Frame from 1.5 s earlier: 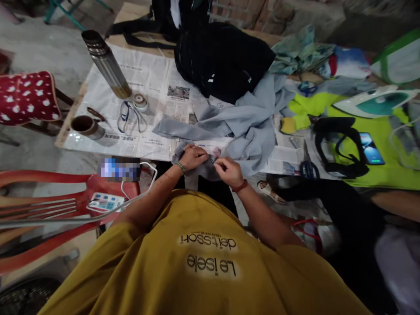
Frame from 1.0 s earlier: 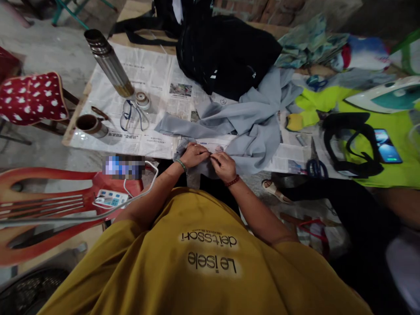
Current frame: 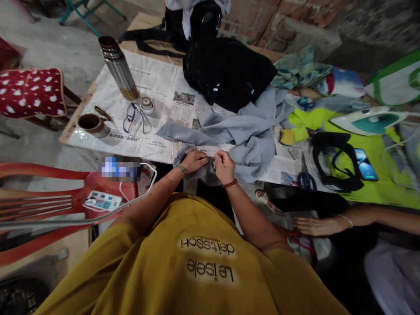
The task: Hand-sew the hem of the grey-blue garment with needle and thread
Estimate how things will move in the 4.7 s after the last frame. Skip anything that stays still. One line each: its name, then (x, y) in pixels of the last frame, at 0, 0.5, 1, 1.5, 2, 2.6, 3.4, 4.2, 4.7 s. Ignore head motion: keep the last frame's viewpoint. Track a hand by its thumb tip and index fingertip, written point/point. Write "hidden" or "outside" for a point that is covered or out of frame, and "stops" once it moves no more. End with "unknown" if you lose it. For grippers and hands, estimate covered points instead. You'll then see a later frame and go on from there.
sewing needle with thread: (213, 157) (226, 145) (261, 123) (338, 82) (231, 155) (259, 155) stops
left hand: (208, 159)/(200, 164) (207, 161)/(202, 166) (207, 161)/(202, 166) (207, 160)/(199, 165) (209, 158)/(200, 164) (206, 161)/(206, 160) (203, 146)/(204, 134) (196, 155)/(196, 155) (198, 156)/(198, 158)
right hand: (215, 152)/(215, 156) (225, 140)/(225, 144) (262, 126)/(258, 124) (334, 92)/(327, 87) (231, 158)/(226, 157) (261, 158)/(258, 154) stops

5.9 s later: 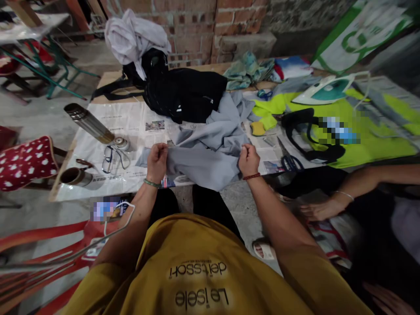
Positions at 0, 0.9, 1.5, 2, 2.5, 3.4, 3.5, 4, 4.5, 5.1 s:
sewing needle with thread: (243, 147) (207, 152) (212, 153) (212, 153) (209, 160) (204, 174) stops
left hand: (165, 150)/(168, 148) (177, 164)/(177, 166) (176, 168)/(180, 158) (202, 171)/(205, 167) (199, 170)/(199, 170) stops
right hand: (245, 148)/(241, 146) (206, 155)/(204, 156) (211, 153)/(210, 154) (212, 153)/(210, 154) unknown

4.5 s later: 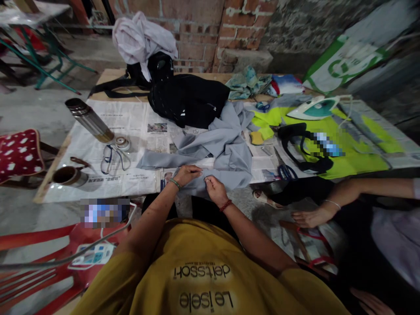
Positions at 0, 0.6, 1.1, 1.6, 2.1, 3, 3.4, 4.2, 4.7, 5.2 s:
sewing needle with thread: (205, 179) (204, 176) (202, 172) (202, 173) (202, 173) (203, 165) (202, 163) (230, 128) (284, 105) (286, 102)
right hand: (206, 180)/(204, 183) (204, 178)/(201, 181) (202, 175)/(200, 176) (203, 173)/(200, 177) (201, 174)/(200, 180) (201, 166)/(203, 168) (202, 165)/(201, 165) (227, 125)/(229, 129) (283, 102)/(282, 106) (281, 103)/(279, 105)

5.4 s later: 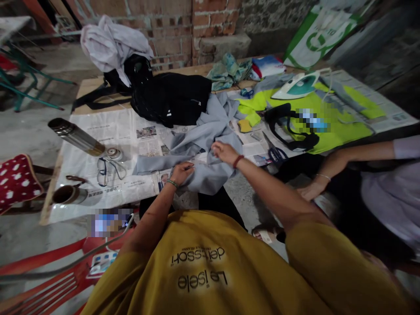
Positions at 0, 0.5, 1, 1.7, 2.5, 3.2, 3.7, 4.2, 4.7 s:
sewing needle with thread: (213, 144) (218, 151) (218, 140) (215, 179) (205, 163) (203, 172) (204, 171) (198, 171) (197, 168)
left hand: (195, 169)/(194, 167) (197, 171)/(197, 169) (192, 157)/(194, 158) (193, 175)/(196, 176) stops
right hand: (213, 144)/(212, 146) (217, 153)/(215, 151) (218, 143)/(214, 140) (218, 183)/(213, 183) (208, 167)/(203, 165) (208, 173)/(202, 173) (209, 172)/(204, 172) (204, 174)/(200, 173) (196, 167)/(197, 167)

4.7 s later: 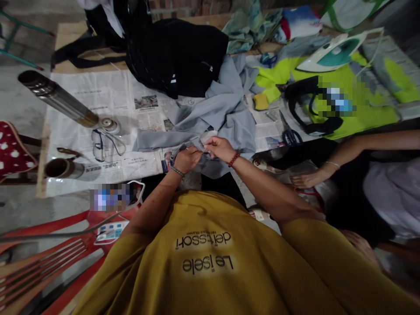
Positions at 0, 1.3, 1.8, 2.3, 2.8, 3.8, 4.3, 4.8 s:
sewing needle with thread: (204, 147) (208, 156) (202, 148) (206, 145) (217, 130) (232, 112) (241, 103) (229, 131)
right hand: (202, 146)/(203, 146) (209, 157)/(207, 159) (204, 149)/(201, 152) (203, 143)/(204, 147) (216, 125)/(218, 130) unknown

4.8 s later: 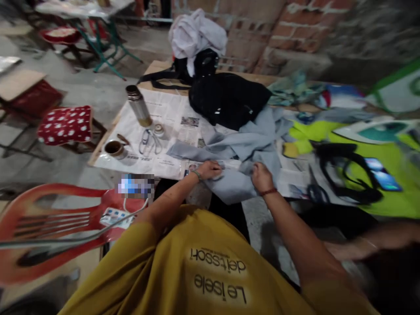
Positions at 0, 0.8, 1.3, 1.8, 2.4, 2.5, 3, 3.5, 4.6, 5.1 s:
sewing needle with thread: (253, 165) (277, 161) outside (281, 243) (231, 182) (230, 181) (230, 179) (229, 180) (227, 174) (228, 173)
right hand: (255, 169)/(252, 165) (277, 160)/(275, 160) outside (292, 230)/(281, 223) (232, 182)/(228, 184) (231, 182)/(228, 184) (231, 181)/(227, 183) (231, 181)/(227, 183) (226, 175)/(225, 180) (228, 173)/(225, 179)

